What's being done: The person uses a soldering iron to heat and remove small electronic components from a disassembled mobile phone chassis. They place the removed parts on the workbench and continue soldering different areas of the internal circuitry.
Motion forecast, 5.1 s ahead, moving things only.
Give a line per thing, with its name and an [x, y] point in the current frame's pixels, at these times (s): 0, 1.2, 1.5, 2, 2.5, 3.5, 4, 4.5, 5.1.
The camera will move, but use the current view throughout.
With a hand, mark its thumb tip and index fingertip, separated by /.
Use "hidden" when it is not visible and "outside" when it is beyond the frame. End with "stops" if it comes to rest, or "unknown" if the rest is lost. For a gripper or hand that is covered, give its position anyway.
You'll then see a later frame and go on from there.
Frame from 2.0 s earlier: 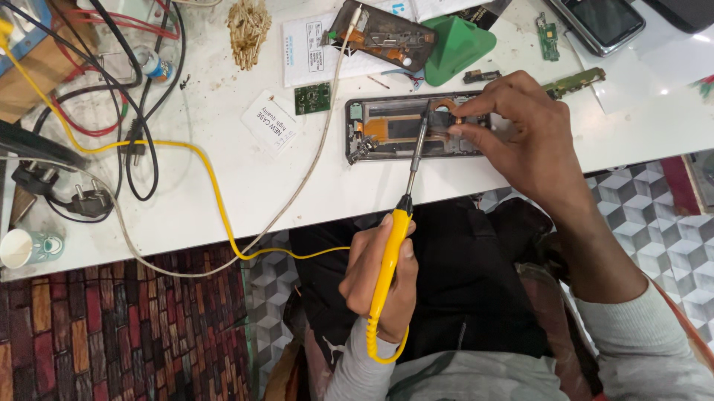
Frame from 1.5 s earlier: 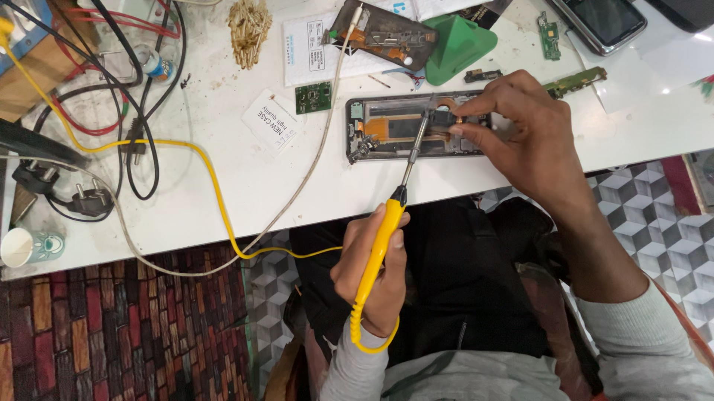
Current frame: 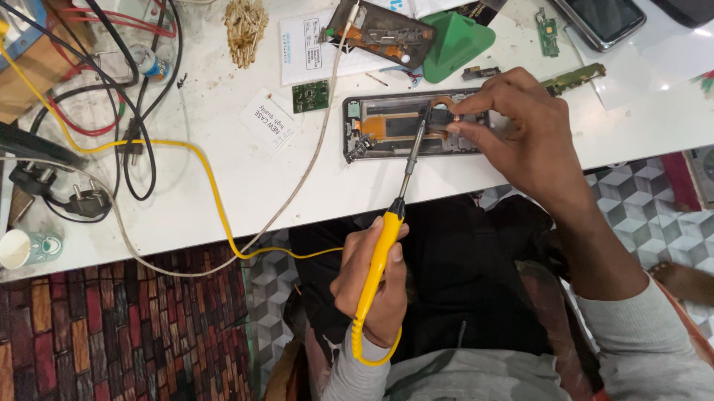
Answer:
yellow soldering iron: [392, 223] [387, 221] [391, 221] [390, 220] [374, 223] [307, 161] [303, 163] [300, 167] [297, 168]
black module with round metal and copper center: [440, 116] [438, 114] [438, 114] [439, 116] [438, 114] [464, 87] [472, 93] [444, 105] [442, 111]
left hand: [395, 240]/[380, 216] [391, 237]/[375, 214] [396, 237]/[378, 213] [394, 236]/[378, 211] [378, 238]/[363, 216] [312, 173]/[292, 152] [308, 176]/[289, 156] [305, 179]/[284, 161] [302, 181]/[279, 163]
right hand: [454, 132]/[461, 109] [452, 131]/[461, 108] [453, 132]/[461, 109] [454, 129]/[461, 105] [455, 130]/[463, 107] [494, 104]/[488, 81] [496, 101]/[492, 68] [465, 113]/[461, 89] [462, 109]/[460, 97]

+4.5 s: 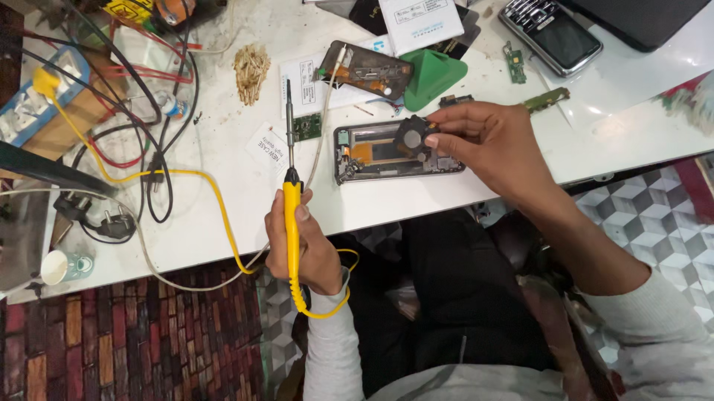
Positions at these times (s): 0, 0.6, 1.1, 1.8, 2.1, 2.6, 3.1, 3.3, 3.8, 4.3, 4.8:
black module with round metal and copper center: [413, 137] [412, 142] [410, 142] [410, 147] [408, 148] [396, 135] [410, 153] [412, 147] [417, 134] [412, 145] [441, 96]
right hand: [430, 142]/[426, 123] [428, 139]/[427, 130] [425, 140]/[427, 127] [436, 155]/[423, 139] [452, 147]/[420, 144] [419, 137]/[423, 119] [432, 143]/[434, 132] [435, 138]/[436, 128] [440, 123]/[446, 128] [435, 137]/[438, 134] [467, 91]/[468, 86]

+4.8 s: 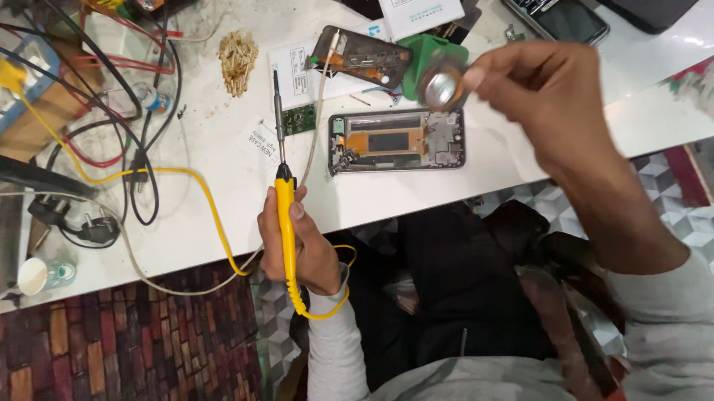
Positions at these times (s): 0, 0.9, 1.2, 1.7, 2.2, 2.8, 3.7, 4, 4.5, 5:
black module with round metal and copper center: [442, 87] [377, 125] [379, 129] [371, 108] [354, 91] [426, 52] [336, 77] [332, 74] [335, 60] [335, 60]
left hand: [290, 203]/[269, 188] [292, 198]/[273, 182] [290, 198]/[274, 181] [295, 199]/[277, 183] [295, 200]/[274, 183] [292, 197]/[272, 181] [292, 198]/[274, 180] [291, 198]/[271, 180] [294, 192]/[274, 176] [298, 196]/[276, 175]
right hand: [469, 81]/[470, 75] [394, 121]/[403, 112] [396, 123]/[405, 111] [389, 100]/[397, 96] [370, 77]/[378, 71] [451, 48]/[450, 42] [347, 68]/[358, 53] [353, 64]/[349, 45] [409, 63]/[392, 47] [423, 73]/[425, 65]

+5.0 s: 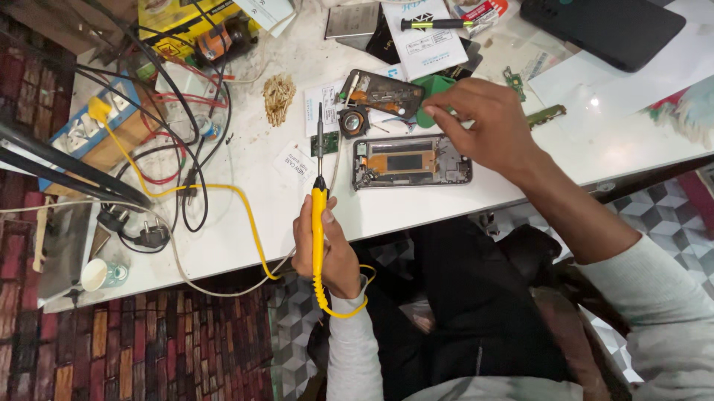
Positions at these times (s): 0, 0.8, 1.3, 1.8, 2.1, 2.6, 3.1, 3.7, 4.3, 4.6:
yellow soldering iron: [319, 199] [342, 199] [350, 199] [351, 197] [352, 196] [355, 196] [356, 196] [346, 202] [345, 204] [348, 208]
left hand: [324, 210]/[306, 193] [345, 211]/[329, 195] [355, 214]/[339, 195] [357, 210]/[339, 192] [358, 209]/[341, 192] [360, 206]/[343, 191] [361, 205]/[346, 189] [351, 211]/[335, 196] [352, 216]/[333, 199] [355, 217]/[342, 200]
right hand: [428, 112]/[429, 106] [432, 111]/[435, 106] [437, 107]/[435, 99] [434, 114]/[435, 106] [433, 115]/[436, 110] [432, 114]/[435, 111] [433, 116]/[435, 111] [448, 121]/[450, 115] [449, 131]/[451, 116] [446, 141]/[446, 125]

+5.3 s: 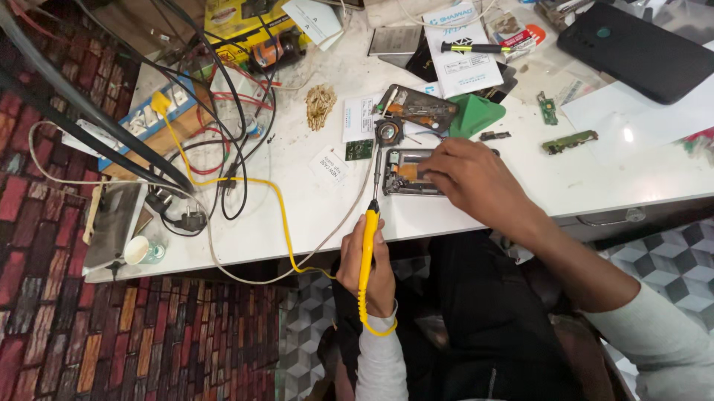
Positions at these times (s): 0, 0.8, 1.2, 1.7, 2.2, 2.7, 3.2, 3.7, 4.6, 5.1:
yellow soldering iron: [371, 219] [368, 222] [366, 223] [364, 223] [360, 224] [359, 225] [358, 227] [357, 227] [361, 236] [371, 272]
small black circuit component: [396, 183] [393, 183] [399, 184] [418, 185] [438, 185] [434, 185] [437, 173] [427, 180] [441, 173] [435, 171]
left hand: [375, 230]/[361, 214] [371, 232]/[358, 215] [368, 232]/[354, 215] [367, 232]/[354, 214] [363, 233]/[350, 217] [361, 235]/[349, 219] [361, 237]/[347, 222] [360, 236]/[345, 222] [360, 244]/[350, 227] [374, 282]/[360, 260]
right hand: [432, 180]/[423, 170] [407, 186]/[402, 175] [413, 184]/[412, 175] [456, 171]/[456, 164] [462, 187]/[451, 180] [442, 193]/[432, 177] [439, 178]/[437, 165] [440, 180]/[438, 166] [450, 187]/[449, 170] [449, 187]/[444, 167]

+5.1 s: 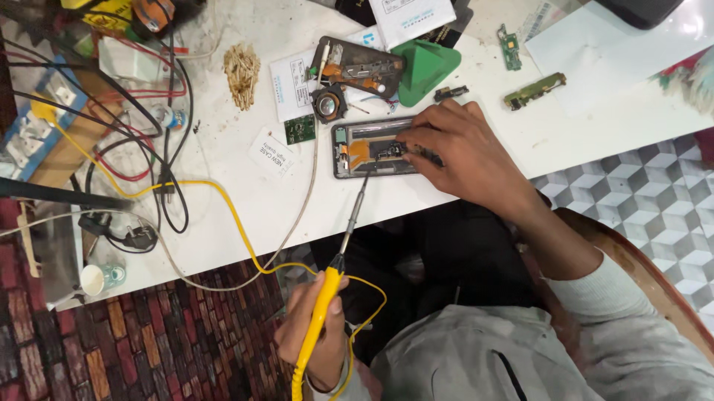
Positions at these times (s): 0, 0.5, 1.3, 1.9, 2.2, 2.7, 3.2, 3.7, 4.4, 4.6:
yellow soldering iron: [331, 280] [335, 262] [344, 255] [350, 248] stops
small black circuit component: [392, 150] [388, 158] [382, 160] stops
left hand: [336, 289]/[320, 269] [337, 277]/[325, 253] [345, 267]/[330, 247] [353, 262]/[337, 240] [355, 258]/[339, 237] [354, 259]/[339, 239] stops
right hand: [409, 164]/[402, 140] [406, 165]/[399, 146] [399, 173]/[399, 154] stops

